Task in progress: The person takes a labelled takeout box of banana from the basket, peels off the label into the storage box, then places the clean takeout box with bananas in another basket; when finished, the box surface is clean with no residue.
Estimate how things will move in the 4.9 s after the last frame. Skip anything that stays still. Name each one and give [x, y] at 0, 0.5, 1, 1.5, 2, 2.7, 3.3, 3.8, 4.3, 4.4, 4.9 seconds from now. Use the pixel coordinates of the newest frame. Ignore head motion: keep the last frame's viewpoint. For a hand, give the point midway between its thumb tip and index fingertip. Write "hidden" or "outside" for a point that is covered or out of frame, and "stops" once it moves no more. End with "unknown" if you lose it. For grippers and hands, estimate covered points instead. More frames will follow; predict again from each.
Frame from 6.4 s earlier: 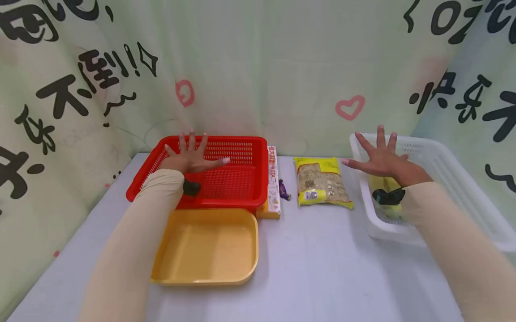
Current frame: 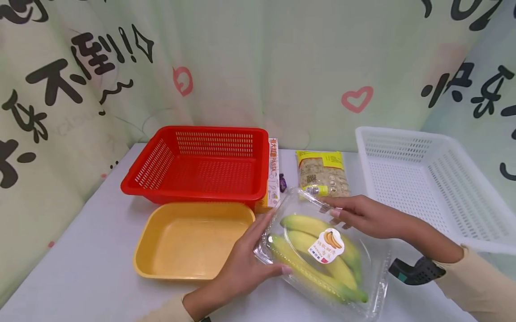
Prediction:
white banana sticker label: [327, 246] [335, 258] [330, 254] [326, 255] [326, 251] [326, 250] [327, 247] [328, 243] [336, 238] [338, 237] [350, 226]
left hand: [290, 235] [293, 253] [288, 252] unknown
right hand: [331, 207] [330, 216] [326, 210] [332, 248] [332, 266] [331, 264] [332, 256] [335, 249] [348, 234] [350, 232] [362, 218]

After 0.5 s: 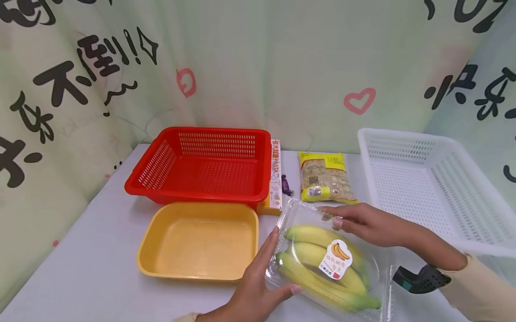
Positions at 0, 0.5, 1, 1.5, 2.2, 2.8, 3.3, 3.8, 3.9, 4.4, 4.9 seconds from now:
white banana sticker label: [336, 259] [332, 255] [328, 257] [328, 252] [328, 252] [328, 248] [330, 245] [338, 240] [339, 238] [352, 227] [349, 228]
right hand: [332, 217] [328, 212] [334, 249] [333, 267] [333, 265] [333, 257] [337, 250] [350, 235] [352, 233] [364, 220] [361, 221]

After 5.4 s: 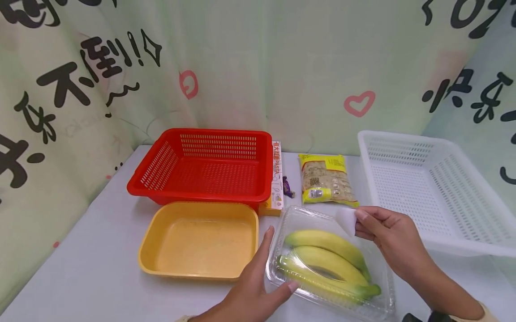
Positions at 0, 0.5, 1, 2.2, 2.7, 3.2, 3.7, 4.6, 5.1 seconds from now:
white banana sticker label: [346, 221] [313, 216] [277, 207] [217, 208] [212, 223] [216, 244] [216, 250] [221, 244] [221, 244]
left hand: [290, 248] [253, 227] [215, 220] [179, 226] [183, 231] [184, 233] [184, 232] [190, 233] [223, 241]
right hand: [358, 213] [322, 207] [287, 198] [222, 203] [217, 220] [220, 240] [216, 243] [251, 218] [267, 217]

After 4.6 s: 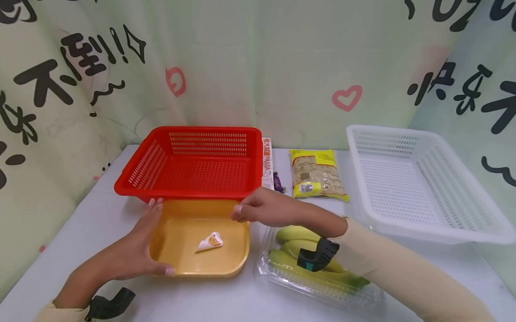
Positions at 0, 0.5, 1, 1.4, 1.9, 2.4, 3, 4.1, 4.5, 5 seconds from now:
left hand: [180, 231] [213, 239] [242, 235] [258, 236] [275, 240] [277, 237] [284, 241] [284, 255] stops
right hand: [241, 215] [257, 213] [283, 221] [310, 224] [350, 225] [382, 227] [393, 236] [383, 233] [376, 245] [375, 253]

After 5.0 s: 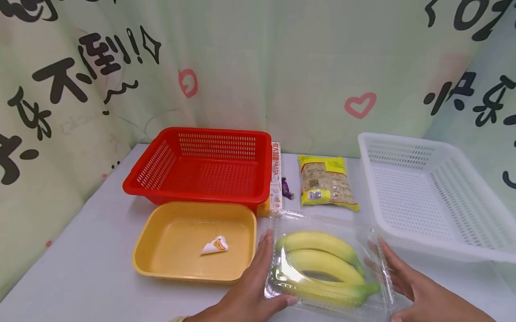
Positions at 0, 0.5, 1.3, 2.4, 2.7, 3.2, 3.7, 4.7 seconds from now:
clear plastic box of bananas: [327, 265] [319, 258] [316, 245] [287, 207] [280, 198] [256, 181] [234, 170] [218, 162]
left hand: [290, 260] [281, 254] [277, 243] [249, 211] [241, 203] [222, 185] [201, 172] [192, 161]
right hand: [386, 266] [378, 262] [382, 256] [353, 223] [342, 211] [314, 194] [285, 180] [260, 170]

